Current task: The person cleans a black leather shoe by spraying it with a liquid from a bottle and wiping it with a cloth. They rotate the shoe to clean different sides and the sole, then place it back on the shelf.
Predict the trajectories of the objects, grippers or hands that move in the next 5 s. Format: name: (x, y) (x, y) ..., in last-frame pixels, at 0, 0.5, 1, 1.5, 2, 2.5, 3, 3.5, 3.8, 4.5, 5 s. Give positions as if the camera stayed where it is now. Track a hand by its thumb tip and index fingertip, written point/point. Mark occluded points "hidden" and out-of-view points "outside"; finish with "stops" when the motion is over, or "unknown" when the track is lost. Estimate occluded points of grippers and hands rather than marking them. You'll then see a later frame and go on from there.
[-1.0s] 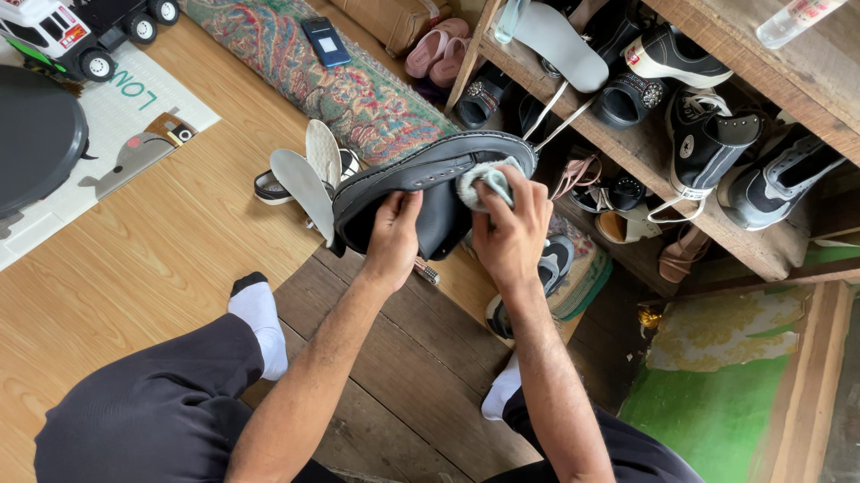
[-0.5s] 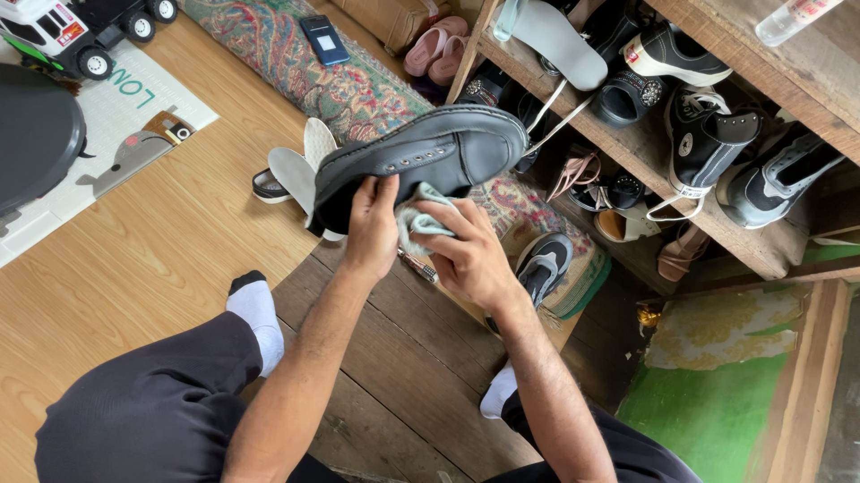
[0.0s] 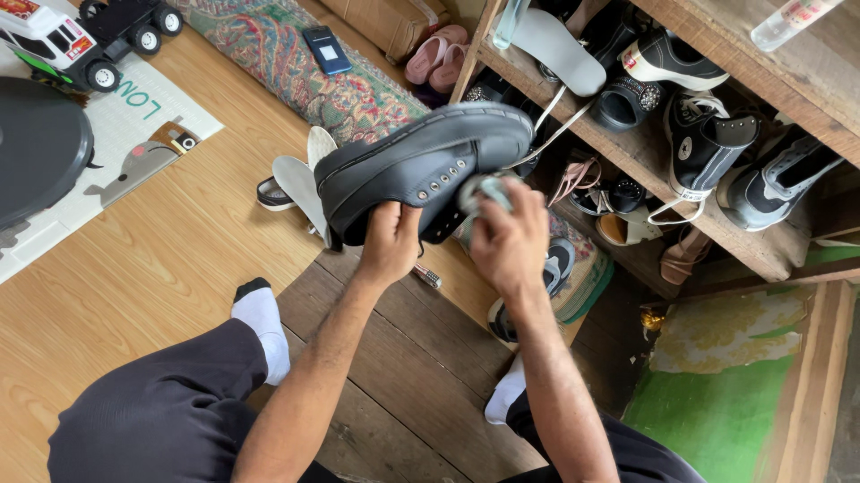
black leather shoe: (419, 164) (424, 201) (424, 189) (422, 185) (398, 203) (439, 264) (449, 306) (390, 220) (381, 212) (417, 216) (468, 180)
light blue cloth: (485, 196) (436, 206) (500, 194) (534, 198) (491, 211) (441, 193) (447, 201) (444, 237) (471, 240) (476, 251) (481, 277)
left hand: (418, 198)/(425, 195) (451, 251)/(451, 247) (429, 207)/(432, 204) (398, 207)/(412, 204) (387, 186)/(401, 192) (464, 283)/(448, 278) (462, 291)/(438, 294) (404, 221)/(394, 236) (378, 198)/(380, 212) (394, 199)/(407, 201) (452, 161)/(460, 165)
right hand: (483, 211)/(482, 199) (441, 238)/(435, 209) (493, 211)/(494, 191) (505, 215)/(523, 176) (481, 227)/(486, 200) (439, 220)/(436, 191) (443, 224)/(446, 197) (436, 256)/(430, 231) (463, 248)/(461, 227) (475, 256)/(478, 243) (561, 179)/(567, 167)

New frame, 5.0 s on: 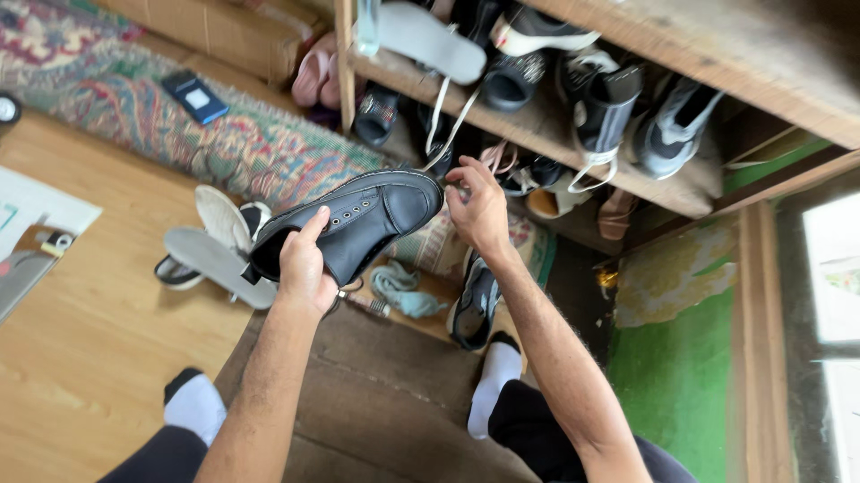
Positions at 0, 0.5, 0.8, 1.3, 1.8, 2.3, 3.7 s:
black leather shoe: (349, 223) (424, 131) (457, 92) (465, 83) (502, 71) (565, 31) outside
clear spray bottle with white nozzle: outside outside outside outside outside (697, 113) (582, 167)
left hand: (323, 210)/(337, 208) (399, 101)/(411, 101) (443, 48)/(453, 57) (447, 44)/(454, 53) (467, 10)/(495, 17) outside/(527, 0) outside
right hand: (450, 189)/(452, 175) (600, 25)/outside outside outside outside outside/(747, 95) (682, 91)/(601, 153)

